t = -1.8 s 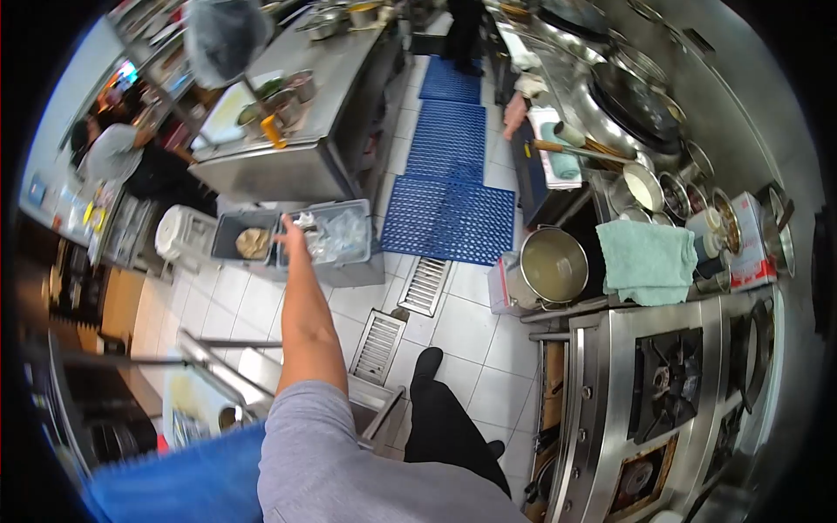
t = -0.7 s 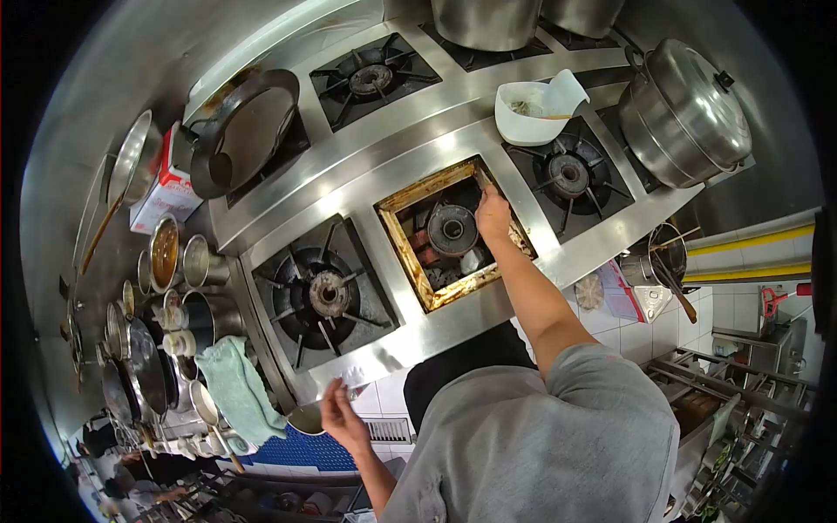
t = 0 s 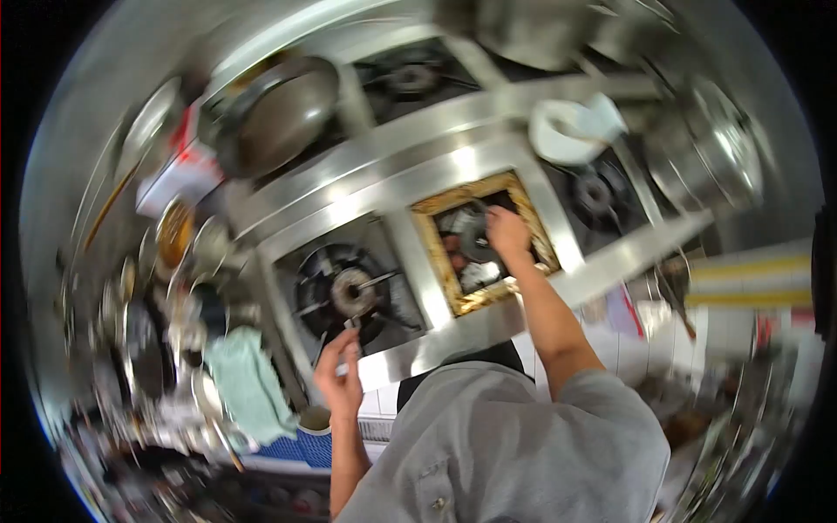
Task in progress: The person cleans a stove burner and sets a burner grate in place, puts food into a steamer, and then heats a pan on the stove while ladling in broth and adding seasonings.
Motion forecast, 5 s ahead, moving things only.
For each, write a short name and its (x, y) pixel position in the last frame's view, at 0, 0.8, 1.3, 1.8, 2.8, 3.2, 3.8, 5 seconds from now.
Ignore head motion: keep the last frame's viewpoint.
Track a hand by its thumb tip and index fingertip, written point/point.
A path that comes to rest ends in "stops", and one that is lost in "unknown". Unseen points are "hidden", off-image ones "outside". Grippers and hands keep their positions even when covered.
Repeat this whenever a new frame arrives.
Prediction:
white plastic container with brush: (572, 131) (572, 131) (572, 131) (572, 131) (572, 131) (565, 129) (563, 129) (523, 494)
left hand: (353, 345)/(351, 333) (507, 348)/(493, 339) (509, 380)/(492, 372) (488, 398)/(478, 390) (428, 421)/(424, 413) (475, 368)/(468, 360) (537, 338)/(526, 329) outside
right hand: (494, 217)/(493, 213) (448, 214)/(443, 205) (466, 223)/(465, 218) (475, 252)/(474, 248) (547, 225)/(546, 215) (578, 133)/(574, 122) (582, 133)/(573, 140) (534, 477)/(522, 479)

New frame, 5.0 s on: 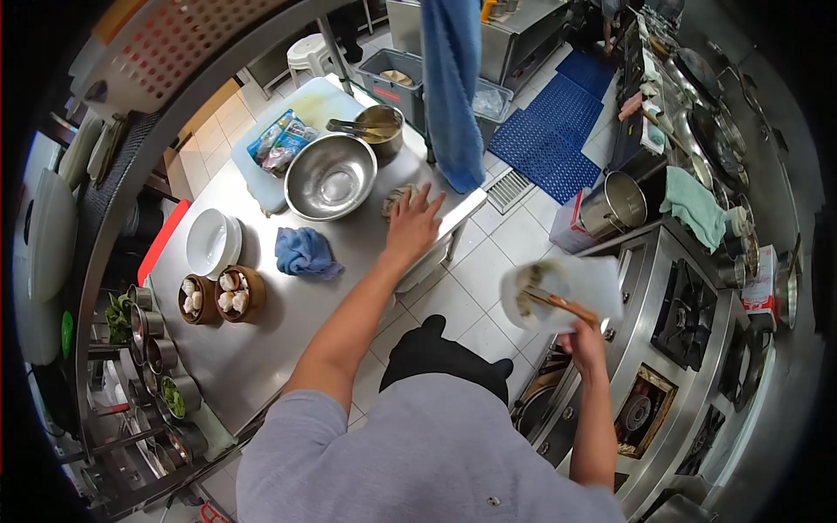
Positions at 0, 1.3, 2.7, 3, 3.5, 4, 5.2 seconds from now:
white plastic container with brush: (560, 293) hidden hidden hidden (416, 190) stops
beige rag: (402, 200) hidden hidden hidden (348, 257) (348, 257) hidden
small blue cloth: (306, 252) (306, 252) (306, 252) (306, 252) (306, 252) (306, 252) (290, 274)
left hand: (435, 223)/(438, 200) (682, 287)/(683, 283) (666, 399)/(666, 397) (655, 406)/(655, 403) (648, 421)/(654, 431) (527, 440)/(508, 464) (291, 271)/(288, 275)
right hand: (574, 322)/(567, 307) (672, 344)/(670, 341) (648, 434)/(646, 435) (638, 437)/(636, 439) (634, 441)/(626, 455) (428, 383)/(414, 376) (295, 266)/(296, 261)

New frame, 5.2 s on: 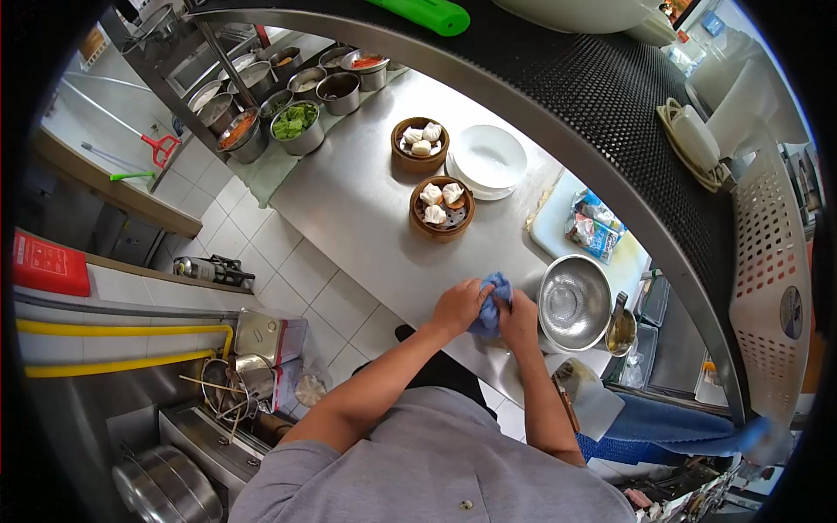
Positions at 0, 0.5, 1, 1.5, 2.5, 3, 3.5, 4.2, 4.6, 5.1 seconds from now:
bamboo dumpling basket: (442, 208) (442, 208) (442, 208) (128, 432) hidden hidden hidden hidden hidden hidden
bamboo dumpling basket: (420, 144) (420, 144) (420, 144) (420, 144) (420, 144) (420, 144) (423, 154) (149, 390) (157, 507) hidden
domed steel steamer lid: (141, 492) (141, 492) (148, 499) (144, 522) (146, 516) (141, 508) (136, 500) (144, 509) outside (144, 515)
left hand: (488, 294)/(481, 286) (349, 336)/(343, 312) (124, 513)/(118, 514) unknown
right hand: (495, 299)/(499, 296) (484, 230)/(485, 221) (480, 224)/(492, 207) (114, 440)/(122, 435) (135, 483)/(135, 476) unknown

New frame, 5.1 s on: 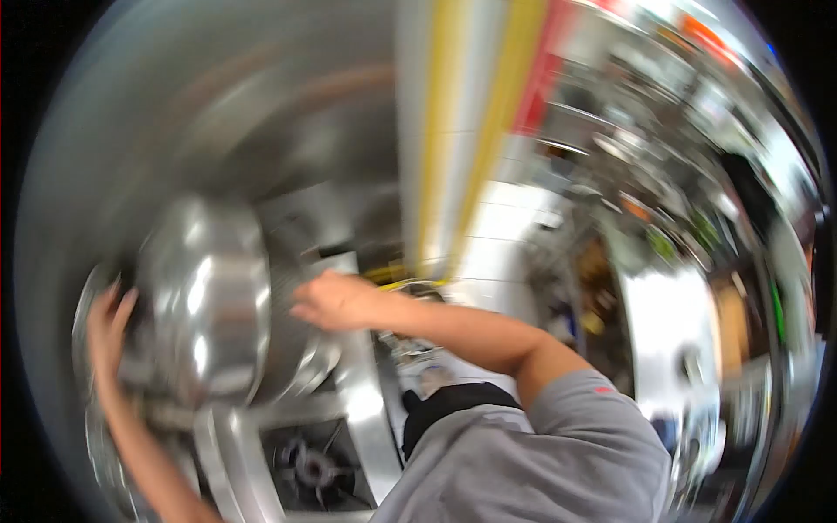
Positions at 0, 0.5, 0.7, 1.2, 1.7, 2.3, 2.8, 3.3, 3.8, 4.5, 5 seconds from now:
domed steel steamer lid: (203, 301) (224, 319) stops
steel steamer pot: (294, 333) (294, 333) (294, 333) (294, 333) (294, 333) (294, 333) (294, 333) (294, 333) (298, 363) (276, 374) (331, 304)
green long-neck lighter: hidden hidden hidden (571, 358) (466, 361) (316, 411) (341, 416) (408, 278) (301, 231) (307, 225) (551, 250)

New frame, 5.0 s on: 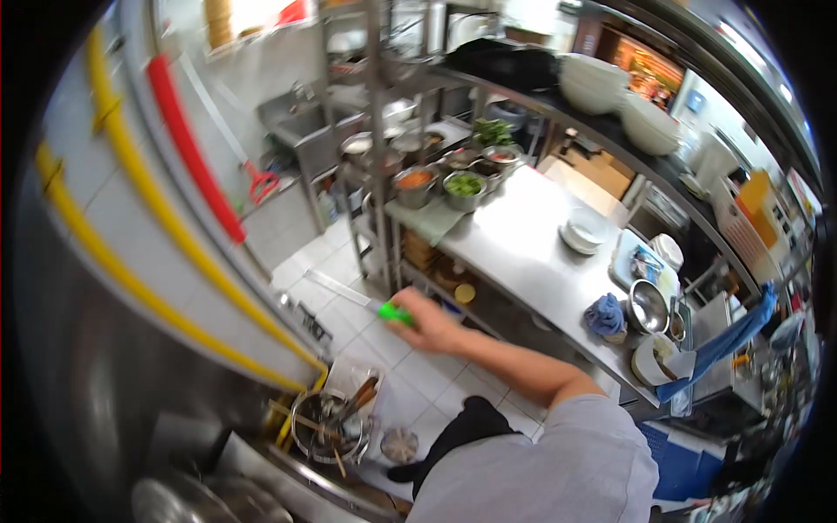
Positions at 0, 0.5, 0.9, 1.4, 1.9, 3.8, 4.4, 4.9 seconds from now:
green long-neck lighter: (300, 354) (513, 194) (604, 128) (604, 128) (604, 128) (604, 128) hidden hidden

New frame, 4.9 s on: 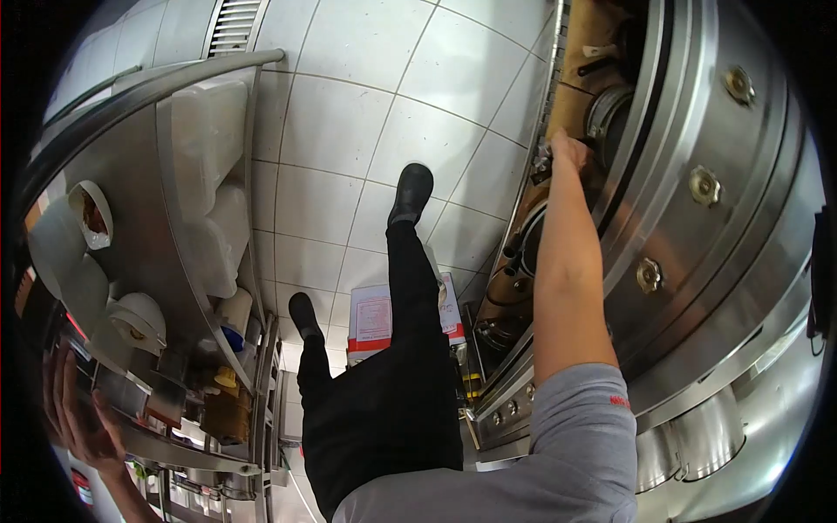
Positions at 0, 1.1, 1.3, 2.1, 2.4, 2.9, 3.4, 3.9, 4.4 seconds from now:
steel frying pan with black handle: hidden (480, 446) outside (683, 481) (679, 474) (689, 475) (703, 483) (720, 470) (722, 495)
steel ladle with wooden handle: hidden hidden hidden (450, 497) (455, 478) (450, 470) (479, 485) outside outside
left hand: (80, 389)/(64, 354) (145, 480)/(120, 474) outside/(337, 501) (620, 522)/(608, 494) (633, 496)/(619, 484) (641, 498)/(625, 487) (651, 502)/(630, 494) (668, 482)/(656, 488) (674, 518)/(681, 509)
right hand: (561, 129)/(570, 149) (384, 462)/(405, 442) outside/(457, 522) (525, 509)/(525, 493) (426, 453)/(424, 449) (425, 447)/(421, 446) (486, 444)/(487, 441) outside/(490, 521) outside

